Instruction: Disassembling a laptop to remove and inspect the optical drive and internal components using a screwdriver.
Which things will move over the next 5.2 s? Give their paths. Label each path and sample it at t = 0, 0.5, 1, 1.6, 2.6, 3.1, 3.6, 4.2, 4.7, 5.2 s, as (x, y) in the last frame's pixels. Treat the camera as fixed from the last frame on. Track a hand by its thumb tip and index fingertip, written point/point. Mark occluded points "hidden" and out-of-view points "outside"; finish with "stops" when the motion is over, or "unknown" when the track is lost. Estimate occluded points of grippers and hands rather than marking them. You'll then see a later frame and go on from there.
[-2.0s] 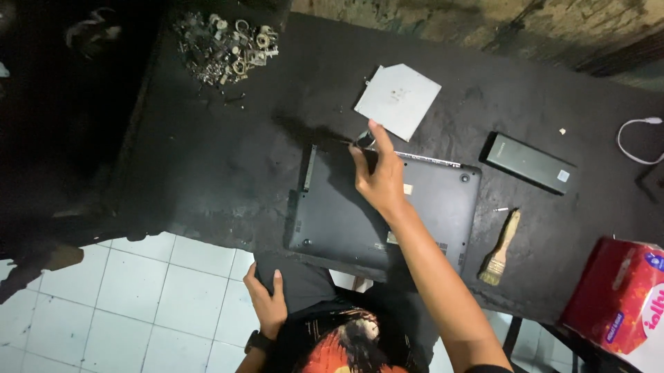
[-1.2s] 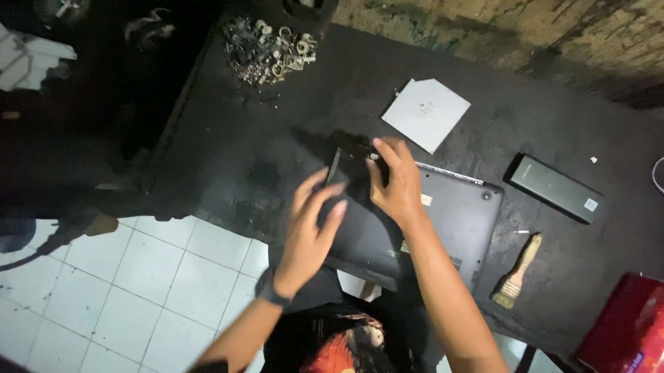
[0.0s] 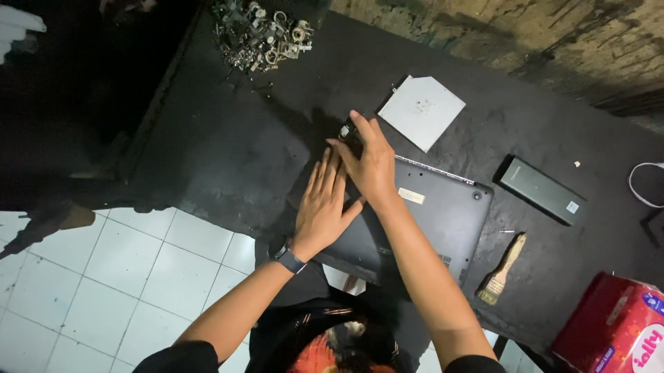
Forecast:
black and silver screwdriver: (349, 131) (348, 134) (350, 130) (430, 115) (417, 246) (419, 247) (414, 246) (406, 244) (516, 279) (497, 274)
left hand: (363, 198)/(347, 159) (364, 197)/(348, 157) (364, 198)/(348, 156) (368, 198)/(350, 156) (370, 341)/(418, 317) unknown
right hand: (335, 142)/(355, 112) (341, 141)/(351, 113) (338, 144)/(355, 116) (400, 121)/(466, 109) (399, 244)/(436, 244) (401, 243)/(430, 244) (400, 243)/(429, 244) (399, 247)/(409, 245) (492, 269)/(549, 291) (476, 265)/(528, 284)

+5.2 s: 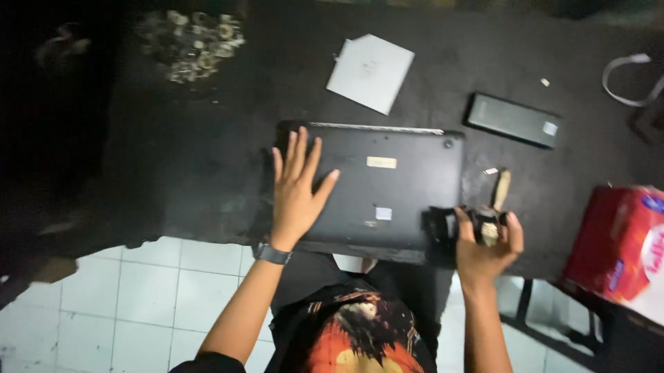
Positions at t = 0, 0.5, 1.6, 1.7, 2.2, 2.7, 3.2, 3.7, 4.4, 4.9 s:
black and silver screwdriver: (485, 217) (478, 214) (508, 232) (494, 238) (495, 247) (474, 253) (477, 252) (474, 249) (445, 246) (421, 251)
right hand: (464, 213)/(515, 219) (463, 219)/(504, 217) (471, 227)/(543, 230) (462, 234)/(527, 232) (464, 246)/(525, 245) (459, 254)/(499, 259) (455, 253)/(498, 260) (457, 252)/(497, 250) (422, 245)/(468, 249) (414, 253)/(438, 256)

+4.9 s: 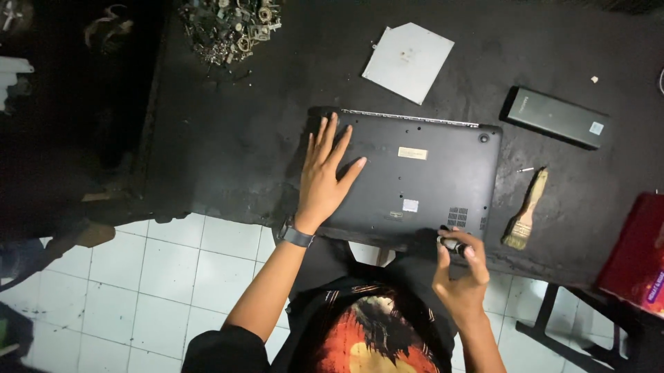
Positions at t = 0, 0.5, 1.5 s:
black and silver screwdriver: (452, 245) (456, 245) (382, 235)
right hand: (443, 247)/(472, 250) (442, 245)/(477, 249) (370, 237)/(388, 226)

